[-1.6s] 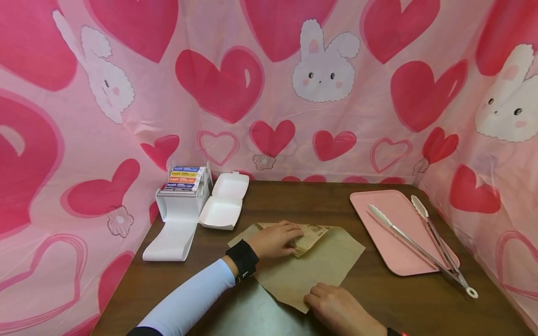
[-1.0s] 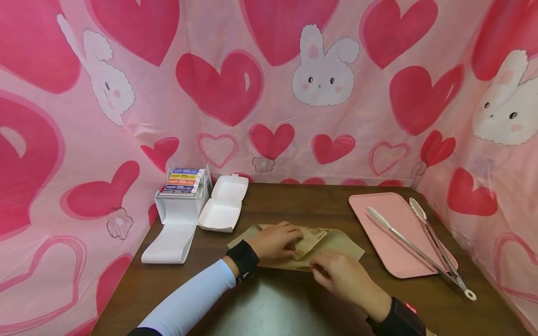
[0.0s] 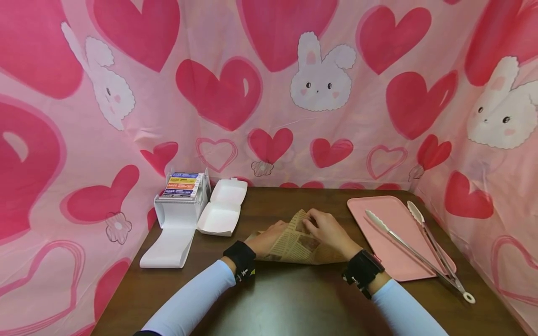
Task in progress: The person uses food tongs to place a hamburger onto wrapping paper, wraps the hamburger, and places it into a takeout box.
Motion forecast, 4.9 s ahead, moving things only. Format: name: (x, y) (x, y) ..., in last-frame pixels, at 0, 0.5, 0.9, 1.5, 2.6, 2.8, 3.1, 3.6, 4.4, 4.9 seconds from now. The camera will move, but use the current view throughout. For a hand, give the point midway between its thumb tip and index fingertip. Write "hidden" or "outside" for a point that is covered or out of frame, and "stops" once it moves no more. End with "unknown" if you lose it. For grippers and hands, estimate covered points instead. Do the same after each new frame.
left hand: (297, 243) (292, 244) (284, 229) (286, 240) (295, 248) (295, 248) (297, 253) (300, 258) (298, 255) (299, 254)
right hand: (302, 225) (299, 222) (300, 222) (298, 223) (299, 224) (299, 224) (300, 225) (302, 229) (298, 230) (301, 236)

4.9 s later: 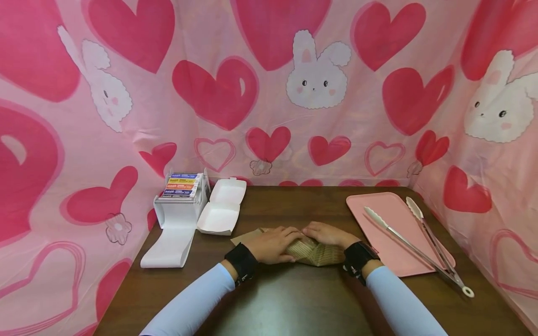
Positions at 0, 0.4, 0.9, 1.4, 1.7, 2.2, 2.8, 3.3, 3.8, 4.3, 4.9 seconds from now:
right hand: (299, 234) (302, 247) (307, 254) (309, 252) (308, 252) (307, 252) (321, 240) (342, 245) (345, 242) (338, 226) (316, 224)

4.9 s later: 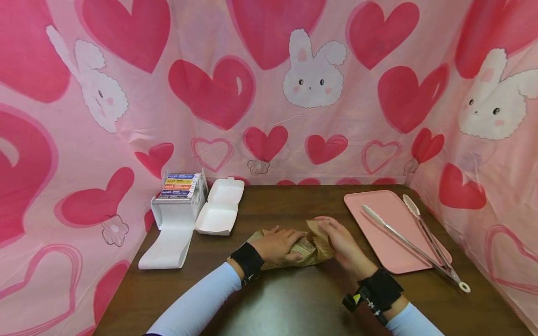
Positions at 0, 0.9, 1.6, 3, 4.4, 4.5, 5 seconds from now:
hamburger in brown printed wrapping paper: (300, 247) (292, 249) (289, 250) (288, 249) (286, 260) stops
left hand: (301, 248) (298, 243) (290, 241) (287, 253) (275, 244) (273, 245) (269, 254)
right hand: (314, 222) (294, 247) (292, 247) (291, 247) (293, 246) (293, 245) (295, 242)

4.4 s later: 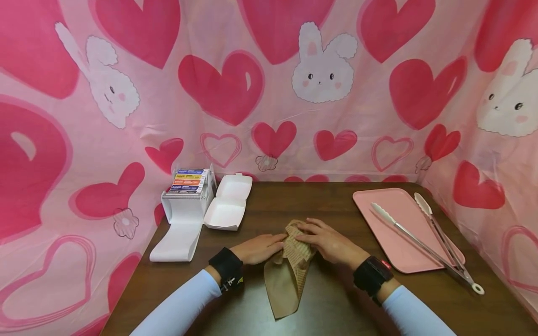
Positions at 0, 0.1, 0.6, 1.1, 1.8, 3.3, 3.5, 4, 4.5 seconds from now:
hamburger in brown printed wrapping paper: (293, 257) (294, 257) (294, 256) (294, 256) (296, 256) (299, 244) (298, 243) (303, 240) (304, 237)
left hand: (282, 241) (281, 242) (276, 251) (272, 264) (274, 275) (294, 236) (293, 237) (293, 238) (288, 235)
right hand: (301, 243) (301, 242) (303, 239) (301, 240) (301, 240) (304, 241) (303, 249) (295, 267) (307, 254)

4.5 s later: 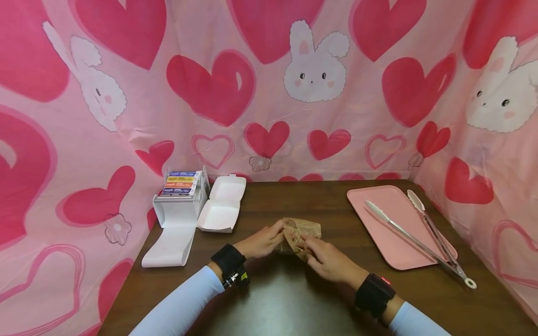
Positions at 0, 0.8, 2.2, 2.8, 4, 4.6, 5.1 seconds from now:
left hand: (284, 236) (283, 232) (290, 237) (294, 244) (295, 239) (295, 239) (260, 221)
right hand: (302, 255) (307, 242) (306, 236) (309, 238) (297, 252) stops

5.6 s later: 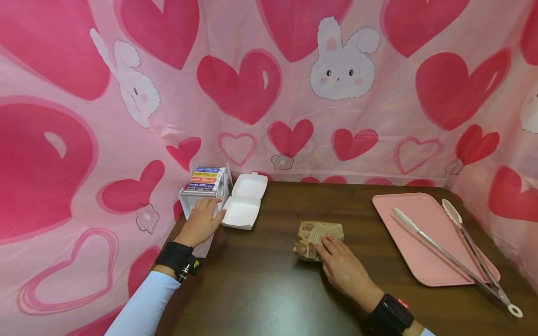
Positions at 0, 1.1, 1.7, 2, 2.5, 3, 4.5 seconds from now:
label roll strip with white backing paper: (203, 245) (202, 230) (203, 231) (203, 231) (196, 232) (190, 234) (193, 240)
left hand: (217, 206) (190, 207) (191, 207) (188, 209) (180, 212) (173, 212) (177, 219)

